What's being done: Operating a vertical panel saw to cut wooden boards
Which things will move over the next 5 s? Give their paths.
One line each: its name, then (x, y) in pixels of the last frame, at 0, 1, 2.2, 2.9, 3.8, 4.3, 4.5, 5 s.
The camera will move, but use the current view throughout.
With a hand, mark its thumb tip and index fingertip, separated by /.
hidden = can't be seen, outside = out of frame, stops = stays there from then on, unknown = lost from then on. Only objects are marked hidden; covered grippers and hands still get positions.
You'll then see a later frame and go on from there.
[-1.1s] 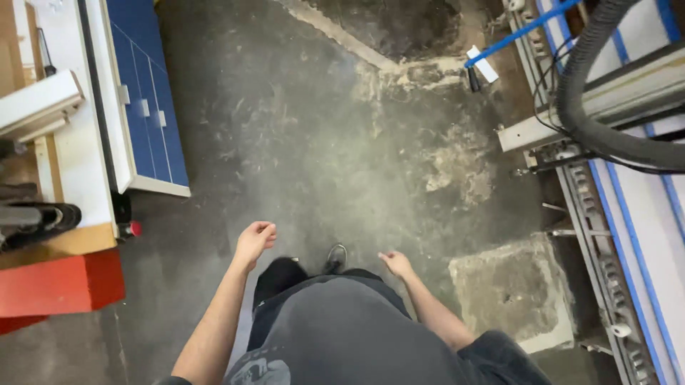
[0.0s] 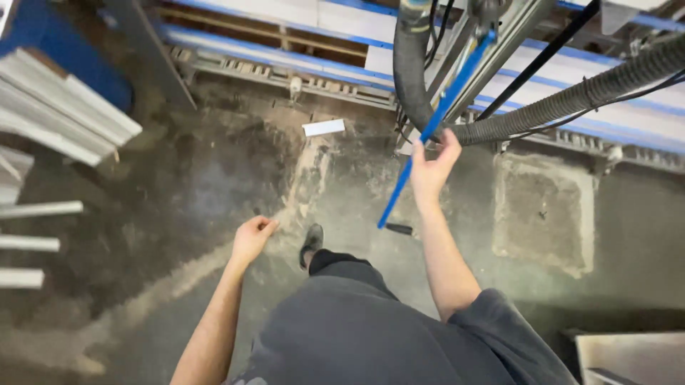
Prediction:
blue saw lever handle: (433, 126) (442, 197) (440, 184) (429, 180) (400, 167) (389, 181) (384, 186) (367, 174)
blue panel saw head with motor: hidden (518, 70) (518, 70) (518, 70) (501, 56) (485, 78) (486, 83) (473, 84)
left hand: (277, 227)/(274, 233) (417, 4)/(418, 2) outside outside outside outside outside outside
right hand: (412, 147)/(441, 135) (417, 165)/(413, 172) (403, 157)/(403, 165) (388, 151)/(382, 158) (363, 147)/(350, 153) (358, 162)/(345, 166) (352, 167)/(339, 171) (346, 155)/(333, 158)

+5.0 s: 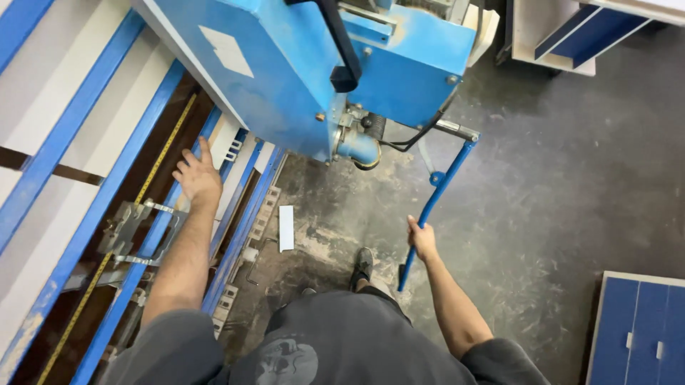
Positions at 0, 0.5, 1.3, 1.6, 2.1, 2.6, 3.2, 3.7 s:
blue saw lever handle: (433, 200) (420, 185) (519, 38) (516, 60) (504, 77) (460, 153) (525, 208) (573, 103)
blue panel saw head with motor: (332, 70) (311, 78) (310, 70) (318, 76) (314, 100) (320, 127) (337, 138) (324, 118)
narrow white wooden board: (218, 145) (218, 151) (218, 154) (217, 150) (217, 152) (213, 152) (213, 151) (202, 141)
left hand: (211, 167)/(200, 139) (217, 175)/(201, 141) (214, 173)/(201, 141) (214, 173)/(201, 140) (217, 175)/(201, 142) (215, 174)/(199, 142) (214, 172)/(199, 141) (200, 160)/(187, 161)
right hand: (409, 218)/(408, 231) (402, 194)/(400, 199) (501, 26)/(506, 59) (493, 55)/(499, 81) (459, 103)/(459, 118) (434, 144)/(429, 163) (497, 176)/(488, 191) (534, 97)/(523, 116)

